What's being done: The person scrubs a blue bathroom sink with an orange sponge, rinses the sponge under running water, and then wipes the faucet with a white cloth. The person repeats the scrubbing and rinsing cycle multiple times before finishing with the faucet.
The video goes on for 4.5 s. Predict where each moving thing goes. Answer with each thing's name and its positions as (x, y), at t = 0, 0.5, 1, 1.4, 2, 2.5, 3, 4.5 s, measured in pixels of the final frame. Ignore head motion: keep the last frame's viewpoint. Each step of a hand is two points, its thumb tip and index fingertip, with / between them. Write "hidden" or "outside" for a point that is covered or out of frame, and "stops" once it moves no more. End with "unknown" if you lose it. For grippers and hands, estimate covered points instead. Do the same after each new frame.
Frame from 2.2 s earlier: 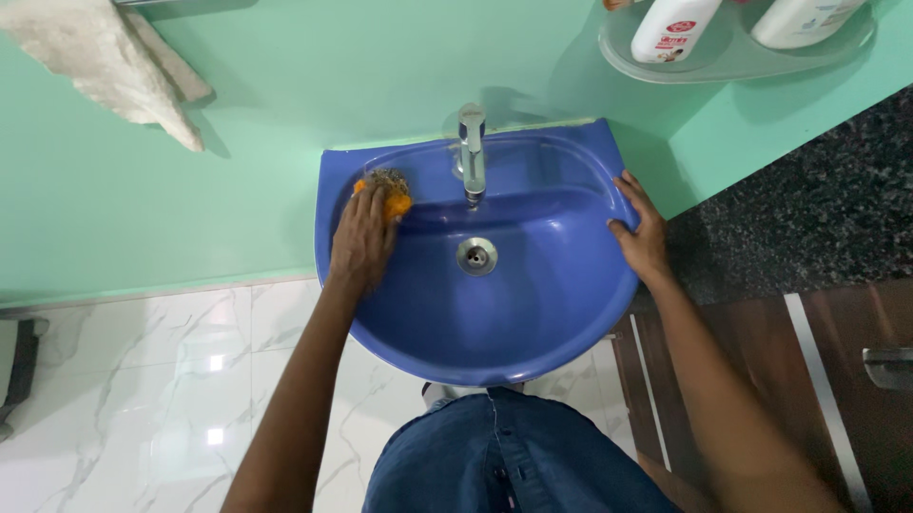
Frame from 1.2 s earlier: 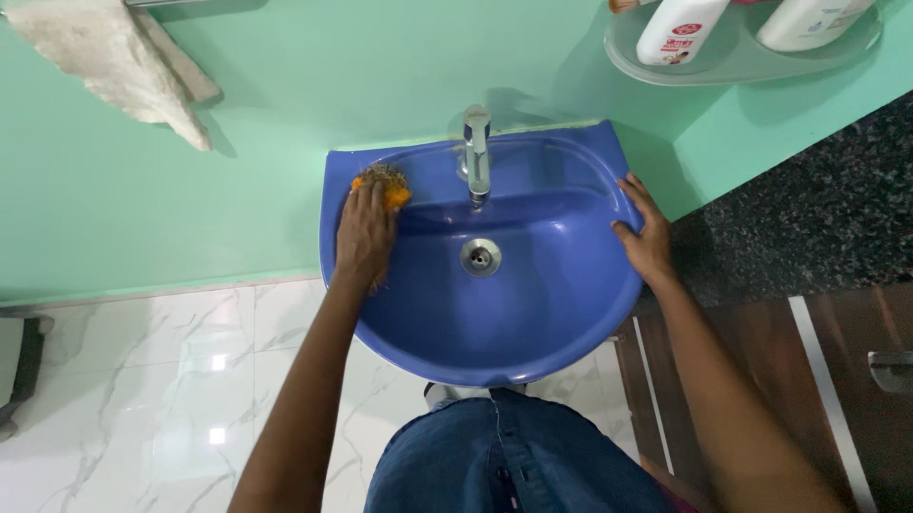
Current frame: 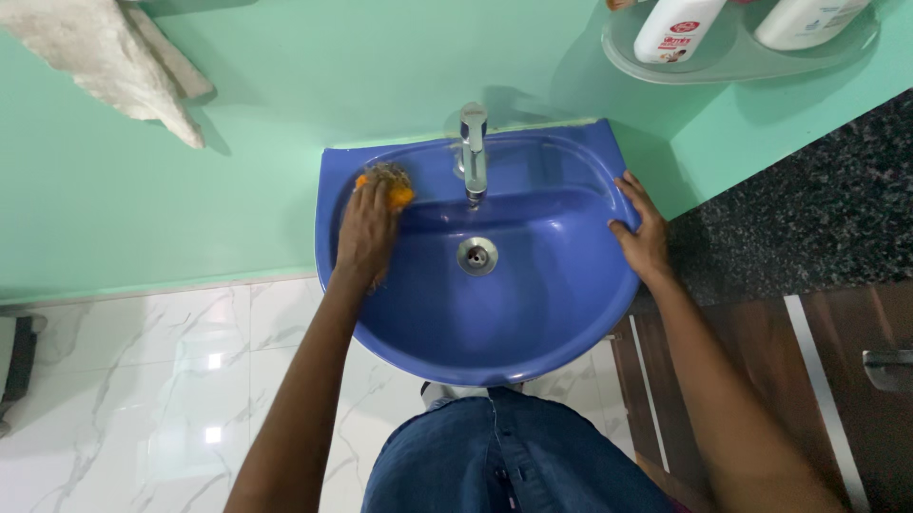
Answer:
orange sponge with steel wool: (385, 190) (389, 192) (382, 191) (379, 188) (409, 188) (439, 177) (438, 171) (515, 166)
left hand: (400, 204)/(381, 177) (400, 210)/(384, 183) (394, 209)/(377, 180) (391, 211)/(373, 180) (423, 207)/(406, 177) (454, 193)/(435, 165) (455, 190)/(448, 171) (336, 226)/(305, 201)
right hand: (608, 225)/(616, 178) (607, 225)/(615, 178) (606, 225)/(613, 179) (609, 224)/(616, 178) (610, 223)/(615, 176) (593, 198)/(601, 163) (463, 215)/(483, 168) (503, 187)/(528, 152)

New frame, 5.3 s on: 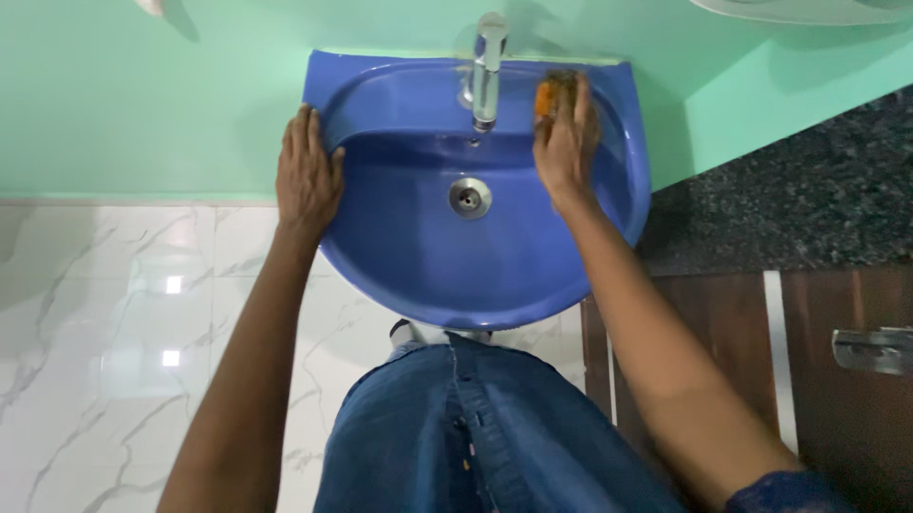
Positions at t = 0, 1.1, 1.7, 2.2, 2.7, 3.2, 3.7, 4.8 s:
orange sponge with steel wool: (559, 100) (551, 94) (621, 84) (620, 94) (626, 101) (626, 117) (509, 290) (385, 288)
left hand: (340, 146)/(311, 110) (341, 144)/(314, 102) (340, 141)/(316, 102) (341, 141)/(317, 100) (340, 140)/(317, 100) (340, 142)/(317, 103) (337, 136)/(311, 98) (299, 129)/(283, 102)
right hand: (542, 117)/(567, 81) (540, 115)/(554, 77) (599, 107)/(619, 67) (610, 116)/(621, 74) (617, 120)/(624, 88) (618, 135)/(622, 100) (496, 295)/(487, 270) (396, 307)/(368, 300)

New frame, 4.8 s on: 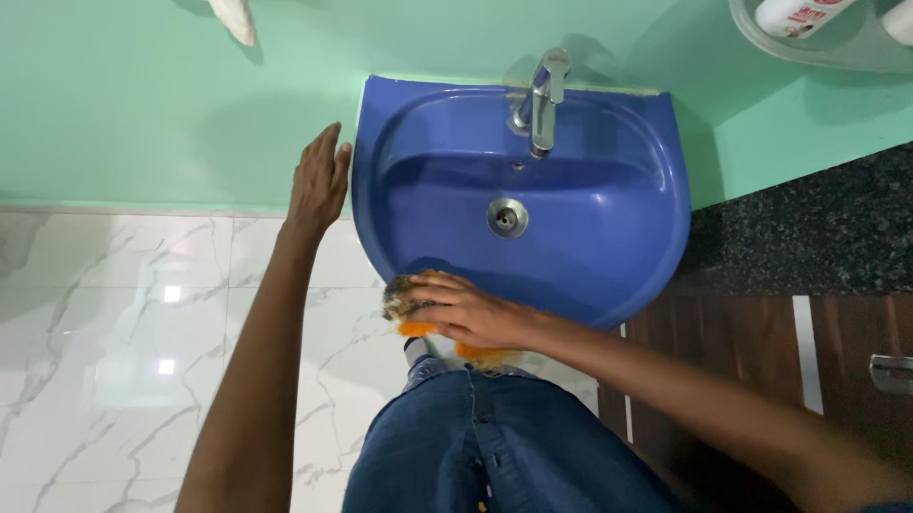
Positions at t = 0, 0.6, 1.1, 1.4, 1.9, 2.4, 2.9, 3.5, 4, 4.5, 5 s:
orange sponge with steel wool: (419, 311) (412, 305) (421, 308) (430, 311) (541, 309) (420, 244) (417, 265) (457, 315) (465, 307) (633, 144) (614, 146)
right hand: (429, 330)/(403, 322) (421, 326)/(393, 314) (429, 329)/(402, 312) (442, 333)/(418, 317) (522, 291)/(524, 288) (429, 261)/(414, 231) (427, 284)/(417, 242) (458, 322)/(444, 299) (457, 315)/(452, 294) (620, 161)/(632, 127) (598, 164)/(610, 138)

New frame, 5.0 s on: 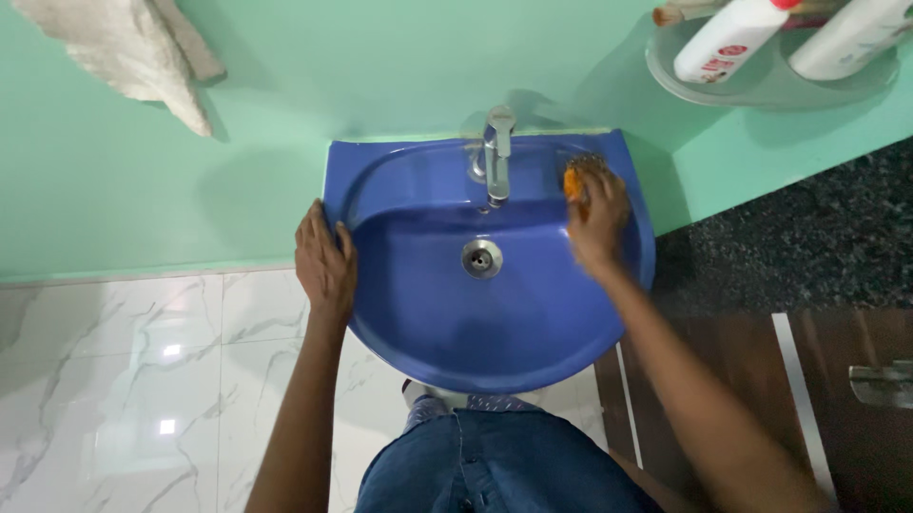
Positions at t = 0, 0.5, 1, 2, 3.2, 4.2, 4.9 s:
orange sponge with steel wool: (583, 181) (427, 156) (416, 321) (576, 281) (619, 251) (569, 176) (401, 201)
right hand: (571, 199)/(578, 174) (415, 179)/(415, 143) (418, 345)/(410, 314) (529, 296)/(538, 295) (609, 274)/(612, 250) (558, 180)/(576, 159) (406, 227)/(397, 190)

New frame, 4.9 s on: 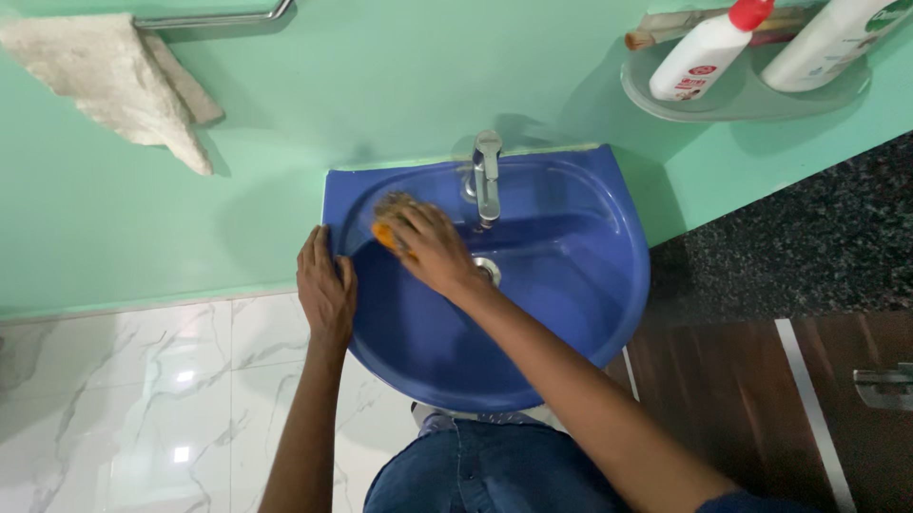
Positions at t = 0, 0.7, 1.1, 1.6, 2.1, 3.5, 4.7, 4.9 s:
orange sponge with steel wool: (395, 225) (515, 143) (466, 185) (472, 195) (475, 210) (516, 259) (525, 301) (524, 299)
left hand: (338, 255)/(321, 227) (337, 257)/(322, 229) (336, 253)/(322, 227) (336, 252)/(320, 225) (335, 251)/(320, 224) (338, 253)/(324, 225) (437, 178)/(454, 139) (481, 178)/(498, 150)
right hand: (400, 250)/(390, 214) (517, 147)/(509, 127) (475, 210)/(464, 185) (461, 239)/(453, 205) (468, 238)/(459, 205) (512, 221)/(504, 208) (513, 269)/(502, 261) (510, 270)/(498, 258)

